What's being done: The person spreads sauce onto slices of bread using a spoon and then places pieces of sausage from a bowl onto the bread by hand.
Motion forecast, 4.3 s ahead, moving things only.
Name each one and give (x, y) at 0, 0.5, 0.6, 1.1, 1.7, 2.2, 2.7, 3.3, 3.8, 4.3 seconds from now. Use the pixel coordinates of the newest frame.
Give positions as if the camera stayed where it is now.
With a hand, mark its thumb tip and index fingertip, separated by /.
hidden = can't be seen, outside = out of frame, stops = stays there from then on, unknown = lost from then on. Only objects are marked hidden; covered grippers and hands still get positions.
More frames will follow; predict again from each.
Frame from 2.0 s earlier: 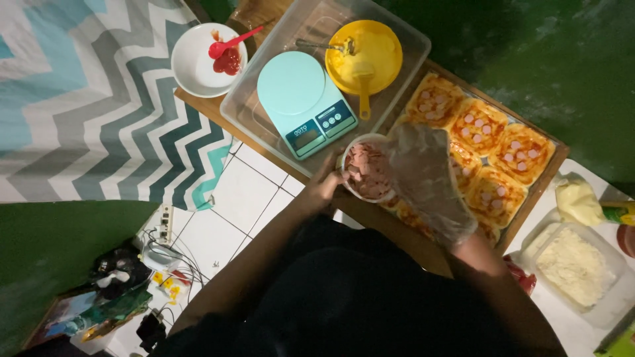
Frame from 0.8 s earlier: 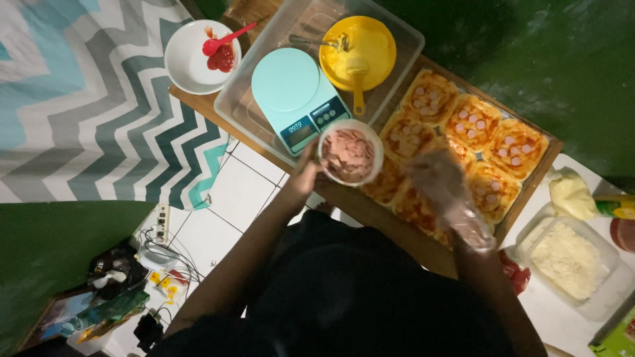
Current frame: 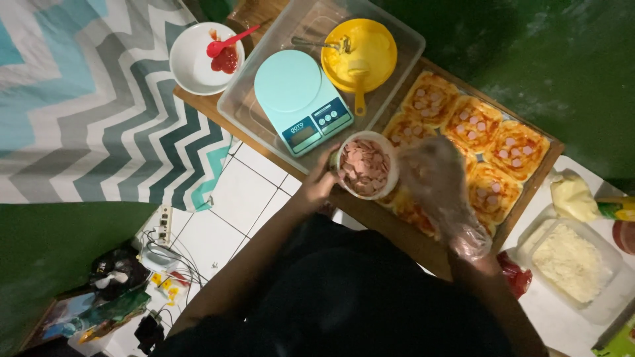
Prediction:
white plastic tub of sausage slices: (367, 166) (375, 175) (375, 176) (348, 156) (351, 154) (356, 156) (369, 170) (367, 169) (348, 156) (373, 170)
left hand: (341, 171)/(345, 147) (355, 177)/(353, 151) (355, 177)/(353, 151) (327, 162)/(330, 140) (326, 163)/(326, 136) (330, 164)/(333, 138) (347, 175)/(350, 147) (347, 171)/(346, 146) (324, 163)/(323, 139) (346, 175)/(351, 151)
right hand: (406, 158)/(411, 150) (396, 176)/(401, 168) (394, 176)/(401, 174) (403, 174)/(405, 173) (426, 166)/(430, 169) (438, 152)/(436, 149) (384, 160)/(393, 153) (382, 155)/(391, 155) (398, 178)/(405, 177) (424, 168)/(425, 164)

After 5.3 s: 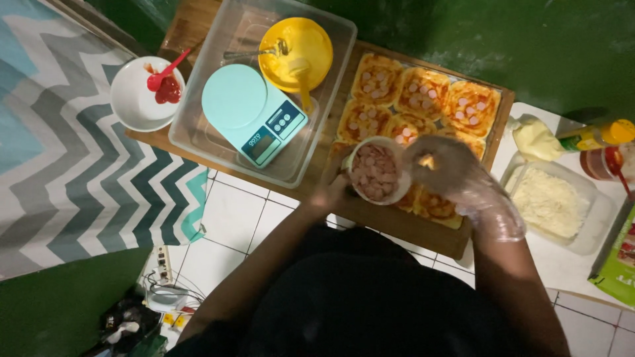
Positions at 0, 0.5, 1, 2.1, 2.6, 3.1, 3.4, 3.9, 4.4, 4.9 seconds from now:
white plastic tub of sausage slices: (378, 171) (334, 153) (332, 155) (338, 159) (363, 170) (367, 165) (353, 160) (370, 164) (384, 177) (384, 180)
left hand: (349, 176)/(349, 153) (306, 165)/(304, 149) (307, 164)/(303, 144) (313, 168)/(307, 144) (332, 181)/(334, 148) (340, 174)/(338, 155) (323, 172)/(325, 146) (343, 174)/(339, 155) (367, 180)/(359, 151) (364, 180)/(360, 153)
right hand: (406, 173)/(406, 174) (399, 179)/(393, 173) (386, 178)/(385, 173) (401, 166)/(404, 160) (387, 168)/(389, 163) (404, 166)/(403, 167) (418, 199)/(424, 201) (422, 164)/(423, 160) (402, 180)/(398, 148) (401, 196)/(402, 152)

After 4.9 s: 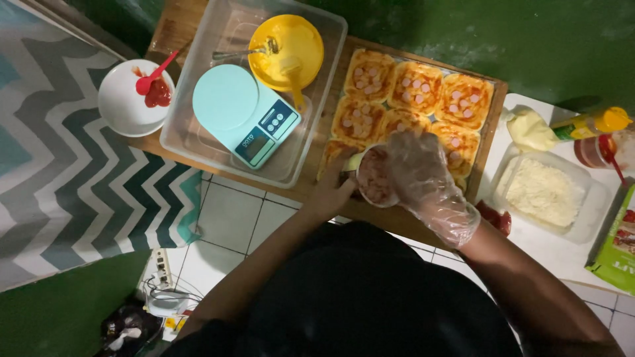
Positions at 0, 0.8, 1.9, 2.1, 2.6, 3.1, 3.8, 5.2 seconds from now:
white plastic tub of sausage slices: (379, 176) (379, 180) (357, 158) (362, 162) (374, 172) (371, 168) (363, 156) (395, 171)
left hand: (358, 176)/(354, 149) (353, 178)/(357, 154) (321, 166)/(333, 167) (327, 168)/(334, 169) (349, 175)/(350, 145) (342, 172)/(343, 156) (332, 163)/(326, 152) (365, 172)/(372, 143)
right hand: (396, 191)/(396, 147) (413, 184)/(414, 179) (407, 182)/(416, 179) (416, 176)/(423, 176) (392, 178)/(392, 173) (397, 170)/(402, 171) (397, 187)/(410, 181) (452, 187)/(454, 183)

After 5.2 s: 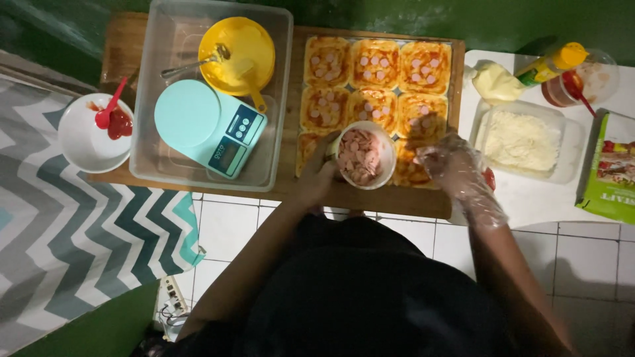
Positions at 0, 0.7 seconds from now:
white plastic tub of sausage slices: (364, 156) (380, 162)
left hand: (336, 163)/(337, 134) (355, 165)/(354, 138)
right hand: (423, 159)/(424, 155) (407, 151)/(410, 155)

